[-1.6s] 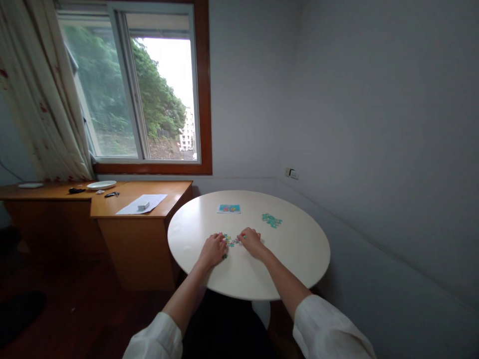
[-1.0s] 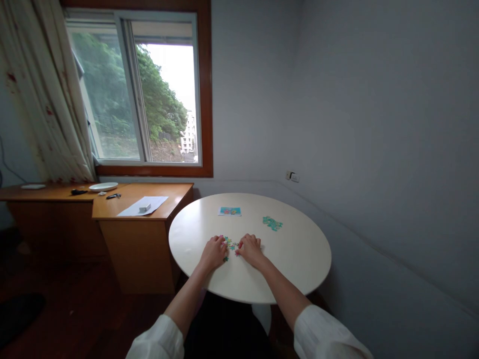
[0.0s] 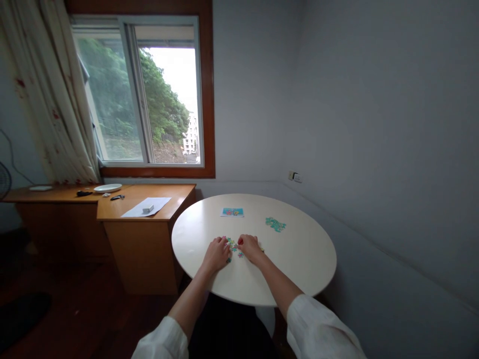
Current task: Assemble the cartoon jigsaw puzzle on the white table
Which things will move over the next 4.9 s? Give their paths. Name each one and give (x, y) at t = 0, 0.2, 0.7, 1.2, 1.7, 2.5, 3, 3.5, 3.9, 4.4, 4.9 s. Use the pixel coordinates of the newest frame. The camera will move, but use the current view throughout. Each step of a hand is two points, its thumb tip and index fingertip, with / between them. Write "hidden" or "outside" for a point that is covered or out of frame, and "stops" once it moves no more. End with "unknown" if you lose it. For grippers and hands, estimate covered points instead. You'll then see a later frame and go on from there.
white and dark patterned puzzle piece: (240, 240) (244, 233) (266, 238) (264, 239) (263, 239) (263, 240) (260, 241) (259, 242) (263, 239) (262, 241) (260, 244)
left hand: (228, 245)/(230, 243) (227, 244)/(229, 242) (213, 239)/(217, 239) (213, 240)/(217, 240) (213, 240)/(218, 240) (214, 241)/(219, 240) (257, 245)/(259, 245) (255, 246)/(257, 247) (254, 249)/(259, 249) (264, 265)/(267, 260) (264, 266)/(268, 260)
right hand: (239, 245)/(238, 244) (246, 237)/(243, 234) (265, 237)/(265, 236) (264, 237)/(263, 236) (264, 239)/(264, 237) (263, 240)/(262, 239) (259, 241)/(260, 239) (257, 242)/(257, 241) (264, 237)/(264, 238) (262, 239)/(261, 239) (260, 244)/(257, 242)

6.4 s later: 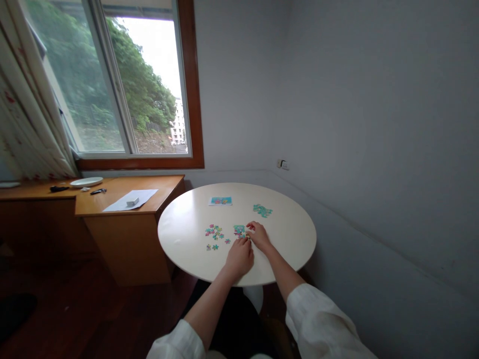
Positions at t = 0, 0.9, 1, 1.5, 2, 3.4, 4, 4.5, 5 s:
left hand: (251, 250)/(254, 245) (251, 249)/(254, 245) (251, 249)/(255, 245) (251, 249)/(255, 245) (251, 249)/(254, 245) (251, 249)/(254, 245) (249, 250)/(254, 244) (222, 227)/(226, 225) (215, 232)/(219, 235)

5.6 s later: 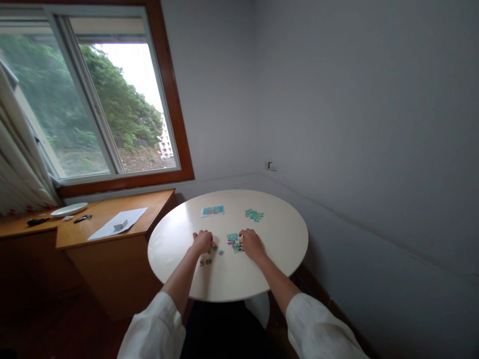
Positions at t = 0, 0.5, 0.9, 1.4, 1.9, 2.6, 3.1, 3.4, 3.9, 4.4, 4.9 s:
yellow-green puzzle piece: hidden hidden hidden hidden (210, 236) (229, 239) (236, 240) (245, 234) (246, 235) (245, 239) (245, 239)
left hand: (209, 243)/(211, 242) (208, 241)/(209, 241) (208, 240)/(210, 239) (209, 241)/(211, 242) (209, 241)/(212, 236) (230, 238)/(231, 240) (234, 239)/(236, 242) (225, 236)/(228, 243) (224, 236)/(228, 244) (235, 254)/(242, 251) (236, 255)/(243, 250)
right hand: (245, 237)/(239, 237) (245, 237)/(239, 237) (246, 237)/(240, 237) (246, 237)/(239, 238) (245, 237)/(239, 238) (244, 233)/(240, 235) (237, 240)/(238, 243) (246, 232)/(247, 237) (247, 233)/(248, 239) stops

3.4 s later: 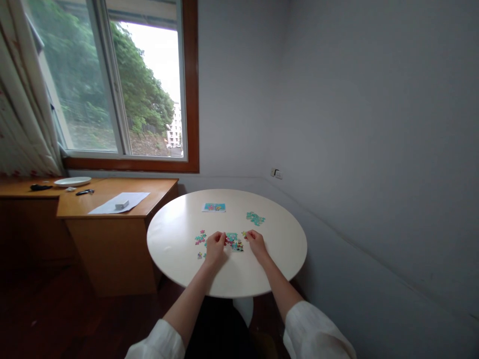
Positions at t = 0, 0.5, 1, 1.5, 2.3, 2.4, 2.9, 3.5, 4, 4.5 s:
left hand: (225, 234)/(227, 241) (224, 233)/(226, 242) (232, 253)/(239, 251) (233, 253)/(240, 250) (233, 253)/(240, 250) (233, 253)/(240, 250) (233, 253)/(239, 250) (232, 253)/(238, 251) (231, 249)/(237, 247) (205, 234)/(208, 236)

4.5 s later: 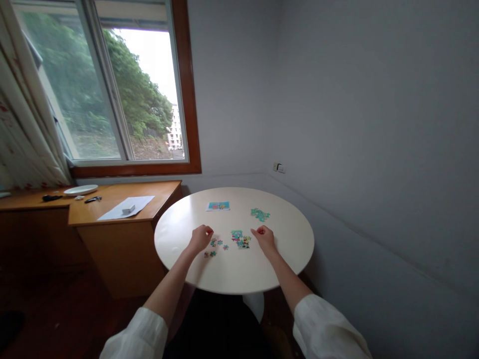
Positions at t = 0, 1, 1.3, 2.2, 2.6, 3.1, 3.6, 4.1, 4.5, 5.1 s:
teal and dark patterned puzzle piece: hidden hidden hidden hidden (214, 242) (213, 241) (214, 239) (226, 233) (226, 236) (228, 238)
left hand: (210, 233)/(213, 235) (206, 235)/(208, 237) (206, 233)/(207, 235) (209, 237)/(210, 237) (210, 246)/(215, 244) (211, 247)/(214, 245) (212, 241)/(214, 241) (227, 234)/(226, 233) (226, 235)/(226, 235) (229, 237)/(228, 238)
right hand: (251, 228)/(258, 233) (254, 226)/(262, 236) (260, 223)/(260, 235) (261, 223)/(262, 234) (261, 223)/(261, 234) (260, 223)/(261, 234) (260, 223)/(261, 234) (258, 224)/(260, 234) stops

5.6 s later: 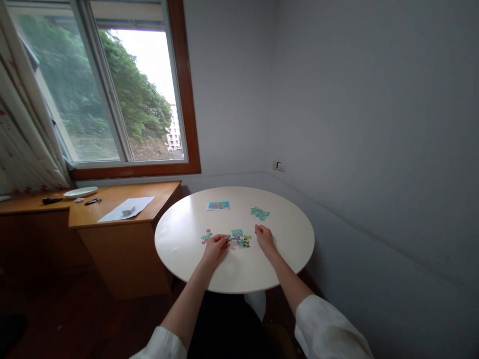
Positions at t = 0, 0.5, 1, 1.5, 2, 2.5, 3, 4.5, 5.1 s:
teal and dark patterned puzzle piece: (229, 238) (235, 241) (245, 236) (251, 239) stops
left hand: (229, 237)/(229, 238) (234, 240)/(233, 242) (232, 239)/(234, 238) (234, 251)/(243, 247) (237, 254)/(245, 254) (237, 254)/(246, 253) (237, 254)/(246, 252) (212, 237)/(218, 234) (201, 239)/(203, 233)
right hand: (256, 224)/(258, 234) (239, 240)/(238, 245) (247, 234)/(247, 241) (254, 237)/(253, 244) (254, 238)/(253, 244) (251, 239)/(253, 246) (252, 241)/(253, 245) (255, 238)/(248, 238) (257, 236)/(253, 225)

